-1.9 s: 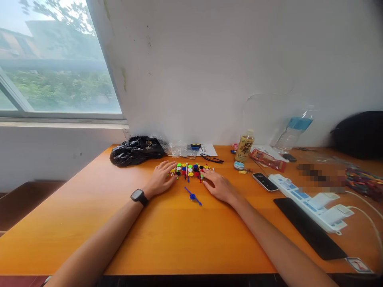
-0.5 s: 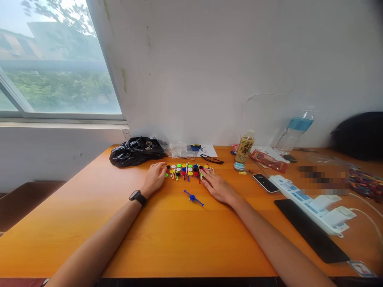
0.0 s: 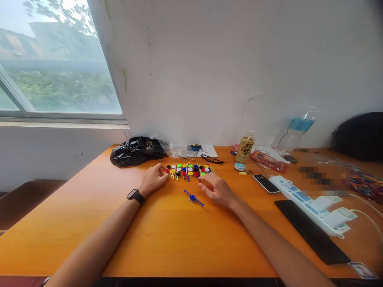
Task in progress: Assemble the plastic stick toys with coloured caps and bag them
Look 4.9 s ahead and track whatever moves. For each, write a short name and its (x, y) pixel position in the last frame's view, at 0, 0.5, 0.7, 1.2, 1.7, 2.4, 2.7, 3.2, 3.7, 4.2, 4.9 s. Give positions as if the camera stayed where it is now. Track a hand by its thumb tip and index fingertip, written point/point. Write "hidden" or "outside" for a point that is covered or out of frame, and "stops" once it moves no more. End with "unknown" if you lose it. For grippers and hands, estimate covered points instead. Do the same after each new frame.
blue stick toy with blue cap: (193, 198) (193, 195) (198, 193) (203, 190) (206, 191) (228, 177) (229, 181) stops
yellow round cap: (172, 171) (172, 171) (172, 171) hidden hidden (186, 192) stops
left hand: (167, 173)/(165, 172) (167, 177)/(165, 177) (167, 174)/(167, 172) (172, 173)/(175, 170) (171, 171)/(171, 172) (188, 194)/(185, 194) (174, 179)/(173, 179) (173, 178)/(169, 181) (173, 177)/(170, 180) (171, 177)/(169, 180) (165, 169)/(164, 171)
right hand: (200, 185)/(197, 180) (195, 199)/(195, 197) (200, 195)/(200, 195) (205, 192)/(206, 191) (207, 193)/(210, 191) (222, 178)/(226, 178) (224, 183)/(229, 182) (219, 177)/(223, 179) (217, 177)/(221, 180) (217, 174)/(222, 178) (221, 167)/(228, 178)

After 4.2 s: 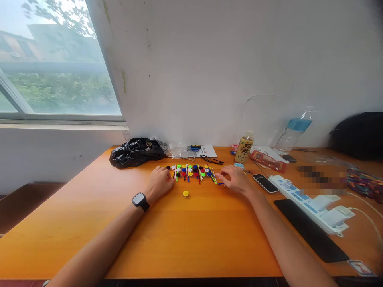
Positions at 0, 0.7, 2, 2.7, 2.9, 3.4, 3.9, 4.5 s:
yellow round cap: (186, 194) (186, 194) (195, 194) stops
yellow plastic stick: (174, 174) hidden (189, 191) (189, 193) (190, 193) (195, 194) stops
left hand: (171, 178)/(169, 181) (165, 170)/(164, 172) (195, 197)/(195, 187) (194, 197)/(193, 195) (194, 197)/(195, 194) (196, 200)/(194, 202) (183, 180)/(187, 180) (194, 197)/(195, 191)
right hand: (217, 174)/(222, 179) (221, 168)/(228, 178) (197, 191)/(199, 192) (195, 192)/(197, 193) (195, 192)/(198, 193) (195, 194)/(198, 195) (201, 180)/(202, 186) (202, 178)/(202, 185)

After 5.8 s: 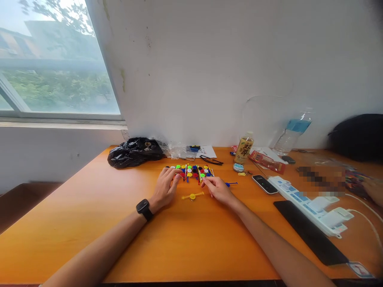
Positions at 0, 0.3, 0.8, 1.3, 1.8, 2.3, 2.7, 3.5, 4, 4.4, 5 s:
yellow round cap: (193, 196) (193, 196) (193, 196) (193, 196) (193, 196) (199, 195) (219, 192) hidden hidden hidden (230, 192)
yellow plastic stick: (193, 195) (193, 195) (193, 195) (193, 195) (192, 198) (196, 196) (216, 192) hidden hidden hidden (231, 191)
white round cap: (173, 168) (173, 168) (171, 169) (169, 171) (170, 172) (171, 172) (182, 182) (194, 198) stops
white plastic stick: (173, 174) (173, 174) (173, 174) (173, 174) (173, 174) (173, 174) (173, 174) (173, 174) (173, 174) (172, 171) (182, 170)
left hand: (179, 175)/(183, 174) (161, 166)/(164, 162) (174, 175)/(175, 167) (171, 172)/(172, 172) (172, 175)/(174, 170) (172, 174)/(174, 174) (184, 183)/(185, 183) (171, 174)/(172, 174) (171, 176)/(170, 178) (170, 173)/(169, 176) (179, 174)/(182, 171)
right hand: (202, 177)/(203, 188) (203, 176)/(203, 186) (201, 178)/(201, 188) (200, 182)/(202, 189) (193, 204)/(187, 193) (202, 198)/(199, 200) (221, 196)/(222, 193) (221, 180)/(226, 181) (216, 177)/(222, 180) (214, 175)/(221, 180) (195, 205)/(197, 199)

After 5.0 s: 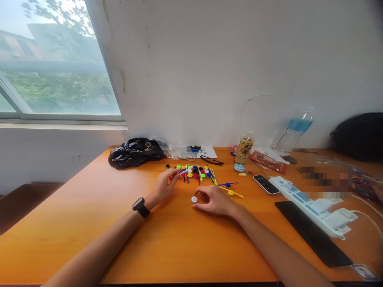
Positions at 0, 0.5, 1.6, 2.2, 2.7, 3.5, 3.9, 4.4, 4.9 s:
white plastic stick: (181, 171) (190, 186) (192, 196) (194, 194) (194, 196) (189, 195) (194, 195) (194, 196) (193, 200)
left hand: (179, 175)/(182, 172) (183, 180)/(189, 183) (195, 198)/(194, 199) (190, 198)/(193, 199) (192, 200)/(192, 201) (192, 200)/(193, 195) (192, 199)/(192, 202) (192, 201)/(192, 202) (182, 182)/(185, 180)
right hand: (195, 206)/(197, 200) (198, 184)/(200, 179) (196, 196)/(198, 196) (194, 195)/(199, 195) (196, 196)/(199, 196) (196, 197)/(199, 198) (195, 196)/(199, 197) (195, 197)/(198, 197) (206, 175)/(205, 186)

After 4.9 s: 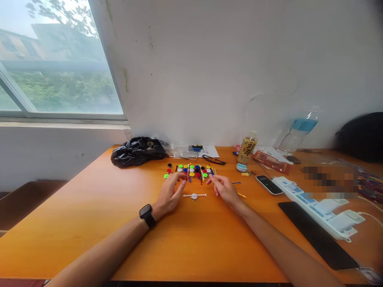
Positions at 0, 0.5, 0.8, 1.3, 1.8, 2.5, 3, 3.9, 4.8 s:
white round cap: (194, 196) (194, 196) (194, 196) (194, 196) (194, 196) (194, 196) (194, 196) (197, 202) (231, 191)
white plastic stick: (194, 195) (194, 195) (194, 195) (194, 195) (194, 195) (194, 195) (194, 195) (192, 204) (227, 189)
black plastic stick: (175, 172) (175, 172) (175, 172) (175, 172) (175, 172) (172, 169) (174, 171) (172, 172) (180, 179)
left hand: (185, 181)/(188, 179) (184, 179)/(187, 178) (182, 178)/(185, 177) (171, 178)/(173, 167) (171, 174)/(175, 170) (172, 176)/(173, 178) (173, 175)/(173, 174) (172, 174)/(170, 178) (182, 181)/(181, 183)
right hand: (209, 174)/(208, 186) (213, 170)/(211, 185) (206, 180)/(208, 190) (210, 178)/(214, 188) (208, 180)/(214, 190) (208, 181)/(214, 191) (207, 182)/(214, 191) (199, 204)/(195, 206) (232, 195)/(231, 191)

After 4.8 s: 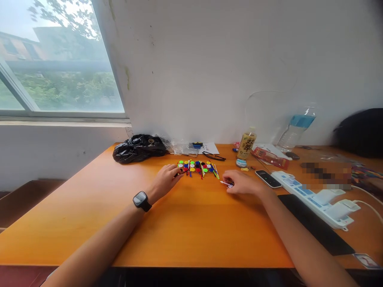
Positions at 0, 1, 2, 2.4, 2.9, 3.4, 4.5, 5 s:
white round cap: (230, 185) (239, 189) stops
white plastic stick: (227, 183) (241, 188) stops
black plastic stick: (181, 172) (192, 194) (192, 193) (195, 192) hidden hidden (198, 193) (198, 193)
left hand: (183, 175)/(182, 178) (199, 197)/(199, 196) (198, 196)/(198, 194) (199, 195)/(198, 194) (199, 194)/(198, 196) (199, 193)/(196, 199) (192, 178)/(194, 179) (190, 178)/(193, 178)
right hand: (232, 190)/(231, 186) (203, 195)/(203, 197) (202, 190)/(199, 191) (204, 193)/(203, 194) (203, 193)/(203, 198) (201, 193)/(201, 195) (203, 182)/(200, 182) (209, 175)/(210, 185)

